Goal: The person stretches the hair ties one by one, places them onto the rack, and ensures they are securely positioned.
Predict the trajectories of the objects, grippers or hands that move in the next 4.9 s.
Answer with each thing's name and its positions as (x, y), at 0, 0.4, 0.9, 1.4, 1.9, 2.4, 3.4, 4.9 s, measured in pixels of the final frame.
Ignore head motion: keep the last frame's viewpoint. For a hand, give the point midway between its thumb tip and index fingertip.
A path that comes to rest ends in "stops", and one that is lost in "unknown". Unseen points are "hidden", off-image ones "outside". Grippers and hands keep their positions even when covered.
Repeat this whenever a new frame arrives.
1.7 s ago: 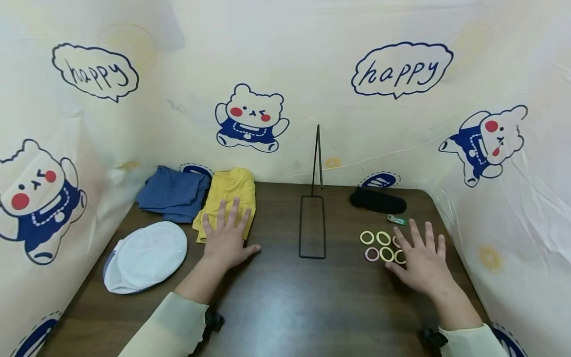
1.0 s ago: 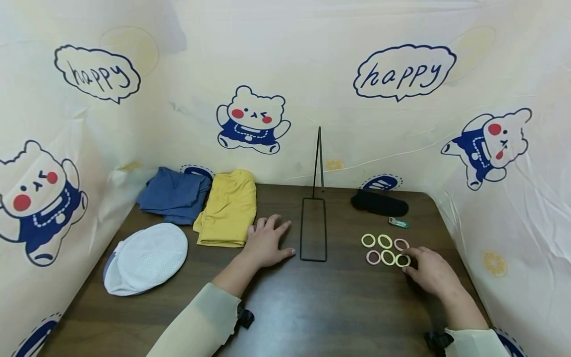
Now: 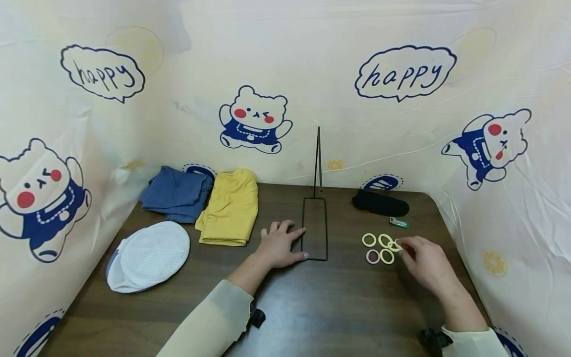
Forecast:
yellow hair tie: (394, 246) (375, 229) (352, 209) (334, 194) (324, 190) (323, 180) (322, 147) (320, 135)
right hand: (390, 248) (371, 232) (349, 212) (332, 197) (322, 193) (321, 184) (316, 151) (343, 174)

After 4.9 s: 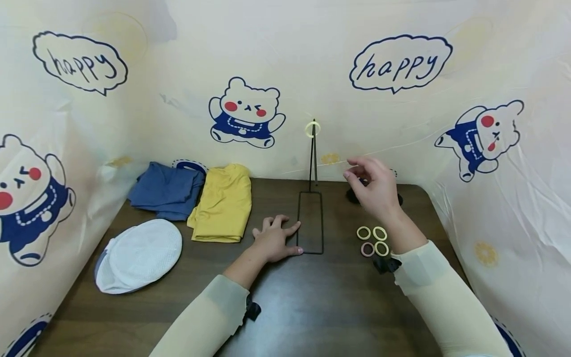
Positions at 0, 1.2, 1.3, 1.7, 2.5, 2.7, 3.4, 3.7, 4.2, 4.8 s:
pink hair tie: (396, 235) (396, 235) (396, 235) (396, 235) (395, 236) (395, 236) (388, 222) (380, 218) (364, 212) (343, 201)
right hand: (337, 168) (373, 221) (375, 222) (386, 229) (390, 234) (390, 234) (385, 224) (377, 221) (361, 216) (341, 205)

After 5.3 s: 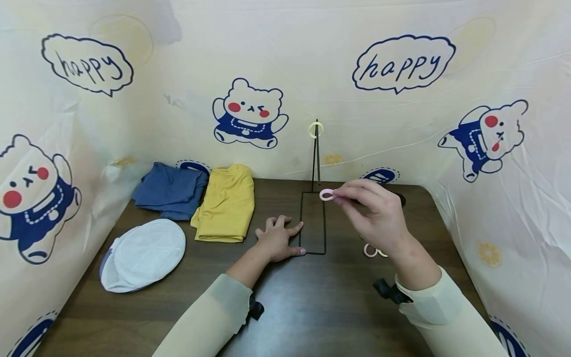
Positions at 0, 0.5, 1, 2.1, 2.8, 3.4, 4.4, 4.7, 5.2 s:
pink hair tie: (327, 194) (321, 185) (322, 171) (317, 135) (316, 131) stops
right hand: (326, 199) (319, 190) (317, 176) (310, 140) (320, 147) (328, 174) (354, 211) (364, 219) (375, 226)

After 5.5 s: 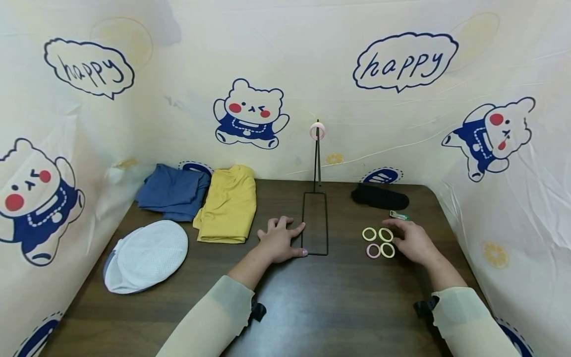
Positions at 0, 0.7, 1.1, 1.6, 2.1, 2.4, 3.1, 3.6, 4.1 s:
yellow hair tie: (385, 235) (386, 234) (384, 230) (377, 221) (368, 211) (361, 206) (340, 198) (326, 191) (322, 183)
right hand: (380, 231) (378, 230) (378, 227) (373, 221) (365, 213) (358, 208) (338, 201) (325, 196) (319, 188)

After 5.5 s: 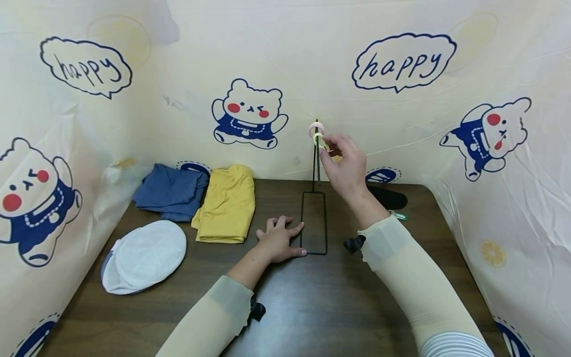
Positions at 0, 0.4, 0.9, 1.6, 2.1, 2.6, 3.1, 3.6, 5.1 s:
yellow hair tie: (367, 234) (367, 234) (367, 234) (367, 234) (367, 234) (367, 234) (367, 234) (369, 233) (351, 214)
right hand: (312, 144) (311, 138) (317, 153) (337, 188) (349, 215) (359, 226) (362, 229) (361, 231) (346, 217)

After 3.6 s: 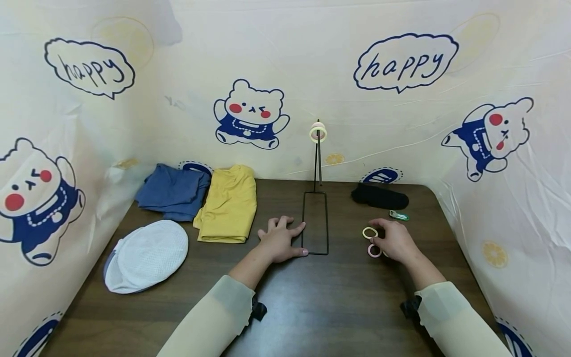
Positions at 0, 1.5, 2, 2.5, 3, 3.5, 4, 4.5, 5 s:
yellow hair tie: (370, 233) (353, 214) (343, 206) (337, 198) (330, 189) (324, 183) (323, 170) (322, 153) (319, 141)
right hand: (362, 231) (347, 217) (339, 208) (333, 200) (327, 192) (320, 185) (318, 171) (314, 157) (313, 143)

